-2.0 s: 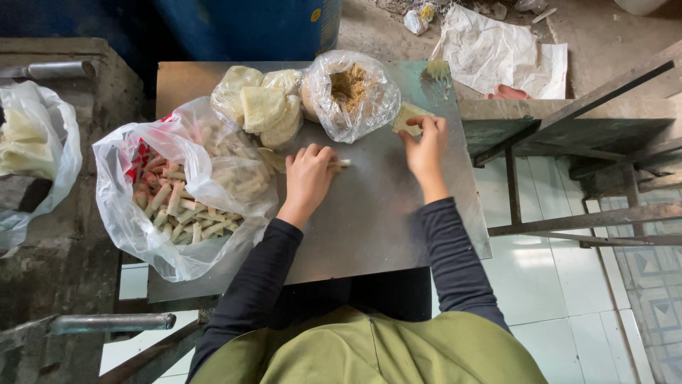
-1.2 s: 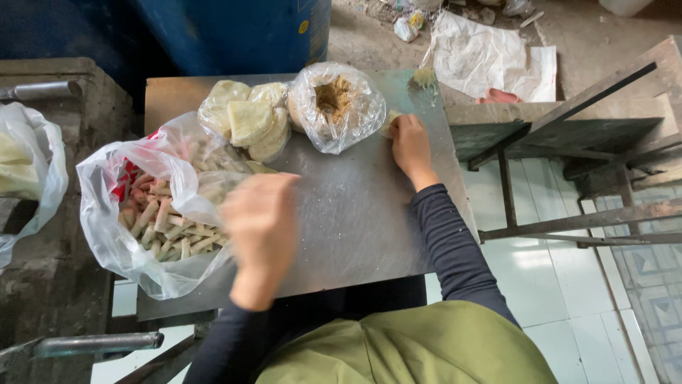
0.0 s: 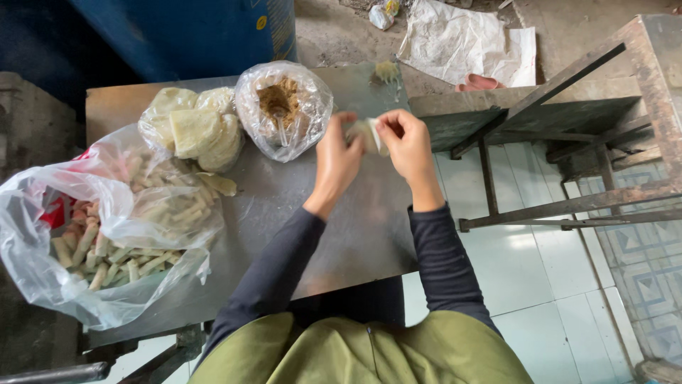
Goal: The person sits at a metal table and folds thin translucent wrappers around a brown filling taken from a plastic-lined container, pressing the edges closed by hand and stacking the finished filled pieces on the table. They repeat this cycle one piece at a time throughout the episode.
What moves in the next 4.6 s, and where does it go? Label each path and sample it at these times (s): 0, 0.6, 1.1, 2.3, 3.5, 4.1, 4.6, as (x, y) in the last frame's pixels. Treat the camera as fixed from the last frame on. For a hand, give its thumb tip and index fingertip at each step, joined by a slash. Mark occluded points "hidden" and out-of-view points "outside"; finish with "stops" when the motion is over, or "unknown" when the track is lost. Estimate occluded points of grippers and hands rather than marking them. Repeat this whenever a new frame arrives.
thin triangular wrapper: (365, 135) (287, 214) (283, 206) (291, 217) (291, 217) (291, 216) (287, 224)
thin triangular wrapper: hidden hidden (316, 207) (319, 190) stops
thin triangular wrapper: hidden hidden hidden (350, 157) hidden (373, 199) (373, 199)
small metal spoon: hidden hidden hidden hidden hidden (304, 104) (326, 176)
left hand: (360, 133)/(352, 113) (280, 219)/(283, 206) (309, 212)/(312, 203) (333, 160)/(332, 147) (288, 218)/(281, 217) (291, 221)/(281, 208) (284, 227)/(275, 214)
right hand: (378, 124)/(378, 125) (325, 203)/(326, 199) (324, 226)/(322, 211) (370, 156)/(368, 149) (305, 104)/(305, 102) (332, 98)/(324, 101) (373, 166)/(361, 170)

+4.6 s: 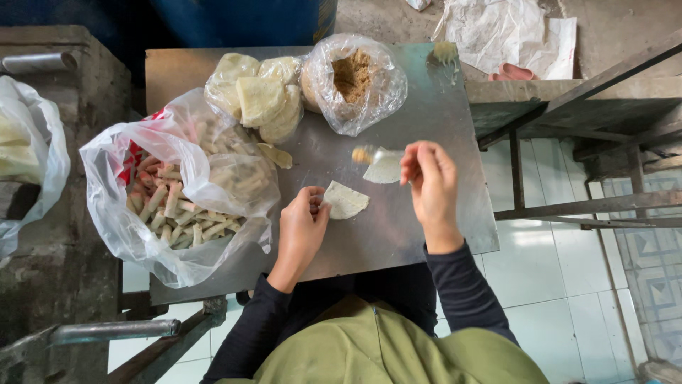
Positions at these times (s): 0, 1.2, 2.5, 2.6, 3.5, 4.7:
thin triangular wrapper: (344, 201) (342, 200) (336, 195) (336, 196) (332, 191) (334, 188)
small metal spoon: (375, 156) (374, 191) hidden hidden hidden hidden
left hand: (328, 205)/(319, 190) (317, 204)/(318, 192) (331, 221)/(332, 209) (329, 220)/(333, 210) (328, 196)/(325, 193) (327, 191)/(325, 189)
right hand: (425, 149)/(412, 152) (408, 198)/(401, 196) (346, 216)/(342, 200) (346, 213)/(343, 199) (340, 193)/(342, 184) (341, 191)/(344, 183)

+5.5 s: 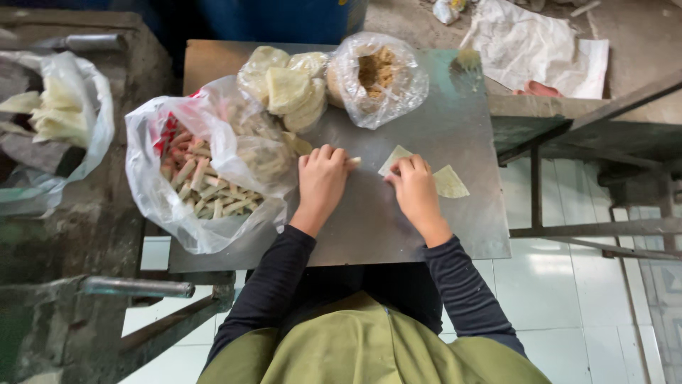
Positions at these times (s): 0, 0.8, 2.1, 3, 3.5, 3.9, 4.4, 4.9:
thin triangular wrapper: (395, 161) (368, 174) (367, 183) (370, 183) (371, 183) (370, 183) (363, 177) (360, 174)
small metal spoon: hidden (387, 95) (386, 180) (390, 199) hidden hidden hidden hidden
left hand: (355, 164)/(347, 158) (308, 172)/(301, 167) (345, 189)/(339, 180) (353, 186)/(347, 181) (359, 192)/(354, 187) (358, 199)/(360, 196) (352, 200)/(360, 193) (356, 182)/(354, 180)
right hand: (388, 177)/(396, 170) (379, 94)/(383, 83) (415, 179)/(403, 178) (410, 220)/(393, 209) (388, 126)/(406, 91) (385, 188)/(391, 185) (371, 201)/(366, 186) (367, 183)/(367, 177)

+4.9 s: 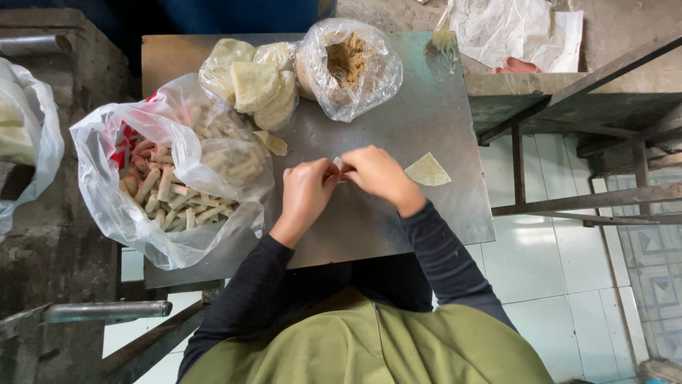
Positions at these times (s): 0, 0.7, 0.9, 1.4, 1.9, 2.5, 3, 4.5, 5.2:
thin triangular wrapper: (339, 167) (339, 166) (338, 164) (338, 161) (336, 152) (129, 163) hidden hidden hidden
thin triangular wrapper: (427, 171) (427, 171) (427, 171) (427, 171) (388, 173) (343, 175) (357, 172) (343, 179) (346, 179)
small metal spoon: hidden hidden hidden hidden hidden hidden (360, 59) (350, 191) (355, 80)
left hand: (336, 175)/(334, 173) (335, 172)/(334, 170) (336, 171)/(331, 170) (333, 166)/(327, 164) (342, 160)/(331, 151) (126, 167)/(113, 172) (340, 178)/(323, 173) (323, 185)/(316, 172) (332, 181)/(328, 173)
right hand: (348, 175)/(348, 169) (346, 172)/(350, 167) (345, 170)/(348, 167) (344, 162)/(348, 158) (391, 159)/(406, 146) (354, 164)/(351, 158) (360, 67)/(356, 56) (370, 203)/(362, 196) (373, 100)/(367, 87)

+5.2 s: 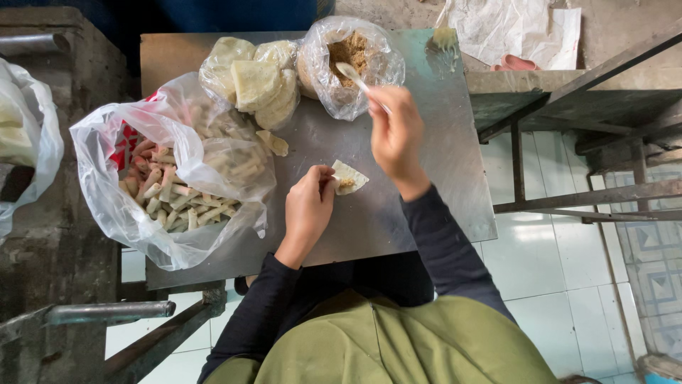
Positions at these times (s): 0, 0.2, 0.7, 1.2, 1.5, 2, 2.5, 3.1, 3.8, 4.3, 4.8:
thin triangular wrapper: (347, 178) (349, 178) (345, 178) (340, 172) (338, 169) (339, 169) (338, 165) (337, 160) (214, 167) hidden hidden
small metal spoon: (356, 79) (343, 70) stops
stack of pale wrappers: (256, 83) (256, 83) (256, 83) (256, 83) (256, 83) (256, 83) (256, 83) (256, 83) (254, 82) (275, 101) (387, 135)
left hand: (333, 180)/(328, 172) (334, 182)/(332, 174) (338, 192)/(337, 189) (333, 191)/(336, 185) (334, 176)/(330, 177) (336, 175)/(331, 177) (332, 167)/(329, 169) (328, 158)/(318, 151) (220, 173)/(205, 181) (256, 162)/(233, 135) (367, 125)/(387, 126)
right hand: (374, 99)/(368, 86) (366, 110)/(365, 82) (361, 182)/(365, 179) (349, 196)/(344, 183) (347, 174)/(346, 171) (346, 175)/(351, 173) (346, 168)/(349, 165) (343, 154)/(348, 147) (268, 109)/(261, 72) (283, 96)/(278, 80) (397, 142)/(404, 124)

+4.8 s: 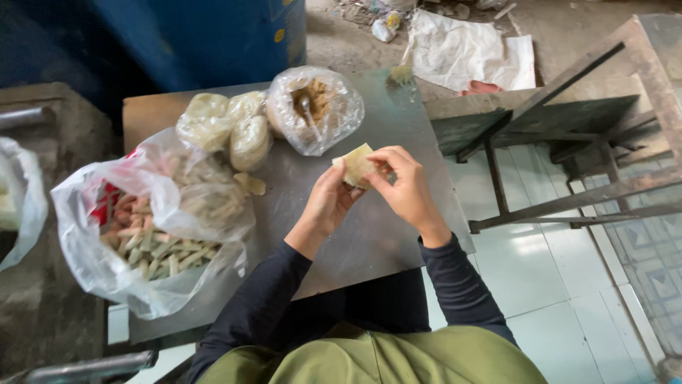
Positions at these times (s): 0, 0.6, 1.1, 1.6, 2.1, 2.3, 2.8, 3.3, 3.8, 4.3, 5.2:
stack of pale wrappers: (357, 166) (362, 175) (349, 170) stops
thin triangular wrapper: hidden hidden (414, 112) (378, 119) (380, 120) (381, 120) (380, 123) (380, 123) (380, 123) hidden hidden
thin triangular wrapper: hidden hidden hidden hidden hidden hidden hidden hidden (408, 101) (380, 123) (383, 126)
left hand: (339, 159)/(358, 158) (360, 176)/(365, 166) (344, 169)/(349, 164) (347, 171)/(351, 165) (347, 170)/(351, 164) (328, 160)/(347, 158) (338, 165)/(349, 161) (346, 167)/(348, 160) (340, 168)/(341, 161) (343, 171)/(343, 160) (333, 170)/(345, 160)
right hand: (367, 172)/(370, 154) (369, 179)/(365, 170) (414, 109)/(413, 108) (382, 131)/(376, 128) (383, 131)/(375, 128) (376, 136)/(370, 124) (355, 164)/(353, 161) (355, 163)/(356, 158) (405, 117)/(402, 109) (390, 136)/(381, 130) (357, 177)/(358, 161)

